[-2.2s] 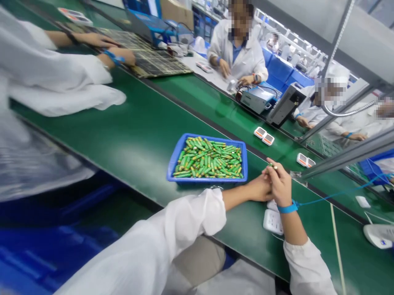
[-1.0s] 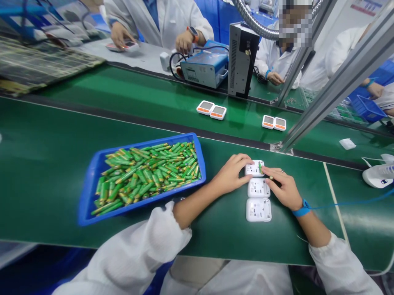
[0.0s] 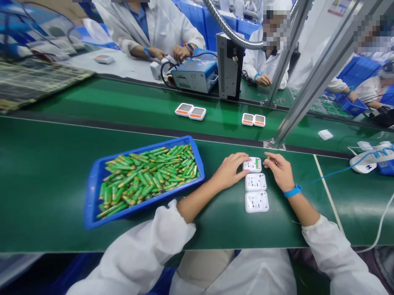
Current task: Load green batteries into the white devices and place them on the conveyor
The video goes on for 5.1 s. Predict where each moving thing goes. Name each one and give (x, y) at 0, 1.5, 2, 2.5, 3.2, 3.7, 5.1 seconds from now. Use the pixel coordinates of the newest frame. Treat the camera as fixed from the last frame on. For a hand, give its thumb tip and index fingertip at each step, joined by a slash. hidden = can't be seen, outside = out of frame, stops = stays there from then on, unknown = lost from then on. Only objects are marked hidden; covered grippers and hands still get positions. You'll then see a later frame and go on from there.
green battery: (269, 157) hidden hidden hidden (259, 163) stops
green battery: hidden hidden hidden (217, 167) (268, 172) (268, 172) (262, 179)
green battery: hidden hidden hidden (222, 169) (270, 176) (269, 175) hidden
right hand: (265, 161)/(263, 155) (181, 170)/(177, 164) (186, 163)/(183, 163) (219, 173)/(223, 167) (271, 172)/(267, 171) (271, 174)/(268, 175) (264, 181)/(263, 181)

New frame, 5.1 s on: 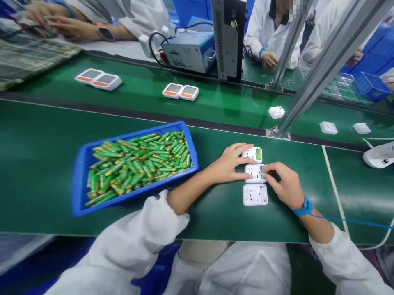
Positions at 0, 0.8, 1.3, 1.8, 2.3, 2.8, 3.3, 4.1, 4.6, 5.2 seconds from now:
white device with orange-trimmed display: (252, 155) (252, 155) (252, 155) (252, 155) (251, 154) (253, 156) (268, 171) (333, 166) (340, 168) (340, 168)
white device with orange-trimmed display: (255, 174) (253, 171) (252, 176) (250, 175) (253, 175) (273, 172) (281, 162) (347, 167) (352, 168) (352, 168)
white device with orange-trimmed display: (277, 112) (277, 112) (277, 112) (277, 112) (277, 112) (277, 112) (277, 112) (277, 112) (240, 99) (271, 115)
white device with orange-trimmed display: (328, 128) (328, 128) (328, 128) (328, 128) (328, 128) (328, 128) (328, 128) (328, 128) (328, 128) (281, 120)
white device with orange-trimmed display: (362, 128) (362, 128) (362, 128) (362, 128) (362, 128) (362, 128) (362, 128) (362, 128) (333, 112) (328, 132)
green battery: (262, 171) (261, 172) (262, 172) (262, 172) (263, 171) (275, 168) hidden hidden hidden hidden
green battery: hidden hidden (270, 167) (264, 171) (266, 171) (279, 169) hidden hidden hidden hidden
left hand: (251, 178)/(256, 165) (251, 178)/(257, 165) (252, 181)/(258, 164) (252, 181)/(258, 164) (248, 154)/(251, 144) (242, 159)/(254, 151) (254, 172)/(260, 172) (241, 127)/(243, 114) (229, 109)/(224, 99) (256, 126)/(259, 114)
right hand: (264, 173)/(263, 173) (268, 176)/(261, 170) (269, 168)/(266, 166) (269, 175)/(260, 168) (258, 177)/(261, 161) (268, 172)/(272, 155) (270, 169)/(269, 154) (323, 168)/(326, 161) (296, 122)/(309, 114) (291, 135)/(300, 127)

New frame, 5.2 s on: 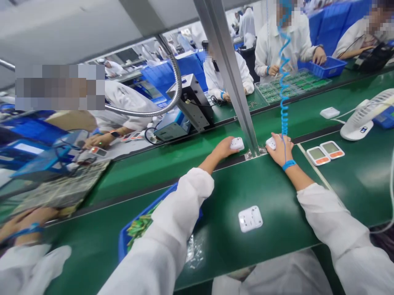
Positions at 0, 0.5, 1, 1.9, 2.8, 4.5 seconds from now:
white device with orange-trimmed display: (236, 143) (242, 203) (226, 192) (212, 208) (213, 188) hidden
white device with orange-trimmed display: (239, 148) (246, 197) (241, 190) (241, 199) (239, 199) hidden
white device with orange-trimmed display: (271, 143) (257, 175) (246, 177) (244, 174) stops
white device with orange-trimmed display: (330, 112) (330, 112) (330, 112) (330, 112) (291, 122) (247, 197)
left hand: (237, 151)/(236, 140) (242, 200)/(242, 182) (228, 183)/(223, 171) (243, 206)/(233, 172) (242, 203)/(238, 181) unknown
right hand: (267, 146)/(272, 134) (257, 169)/(255, 161) (245, 172)/(244, 167) (249, 175)/(247, 162) (291, 124)/(301, 114) (158, 229)/(160, 221)

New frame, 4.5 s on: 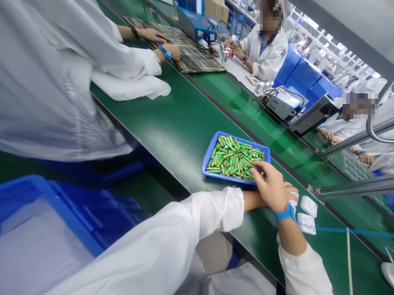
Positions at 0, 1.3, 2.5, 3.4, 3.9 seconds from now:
green battery: hidden (305, 197) (295, 198) stops
green battery: hidden (304, 203) (299, 203) (298, 199) (296, 200)
right hand: (253, 170)/(252, 165) (305, 197)/(304, 193) (297, 206)/(296, 196) (300, 198)/(297, 196) (298, 207)/(292, 194)

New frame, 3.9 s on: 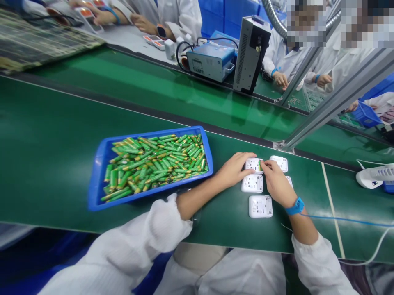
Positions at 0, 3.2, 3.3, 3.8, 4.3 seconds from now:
white device with orange-trimmed display: (254, 166) (339, 189) stops
white device with orange-trimmed display: (252, 184) hidden (249, 170) stops
green battery: hidden (230, 153) (257, 156) (257, 170) (255, 169)
green battery: hidden (234, 150) (260, 156) hidden hidden
right hand: (266, 172)/(256, 161) (228, 156)/(228, 149) (254, 158)/(256, 151) (259, 173)/(256, 172) (257, 177)/(251, 174)

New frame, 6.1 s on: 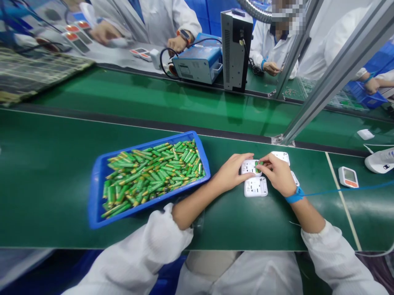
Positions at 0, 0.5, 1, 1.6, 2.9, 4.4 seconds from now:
white device with orange-trimmed display: (255, 187) (255, 187) (255, 187) (255, 187) (255, 187) (259, 170)
white device with orange-trimmed display: (251, 168) (251, 167) (251, 168) (252, 168) (337, 183) (371, 221)
left hand: (253, 174)/(254, 156) (253, 174)/(253, 157) (254, 175)/(254, 157) (253, 174)/(254, 158) (252, 170)/(257, 156) (261, 179)/(263, 162)
right hand: (257, 165)/(259, 164) (263, 167)/(259, 163) (266, 165)/(261, 157) (265, 168)/(255, 163) (321, 184)/(323, 171) (182, 169)/(177, 167)

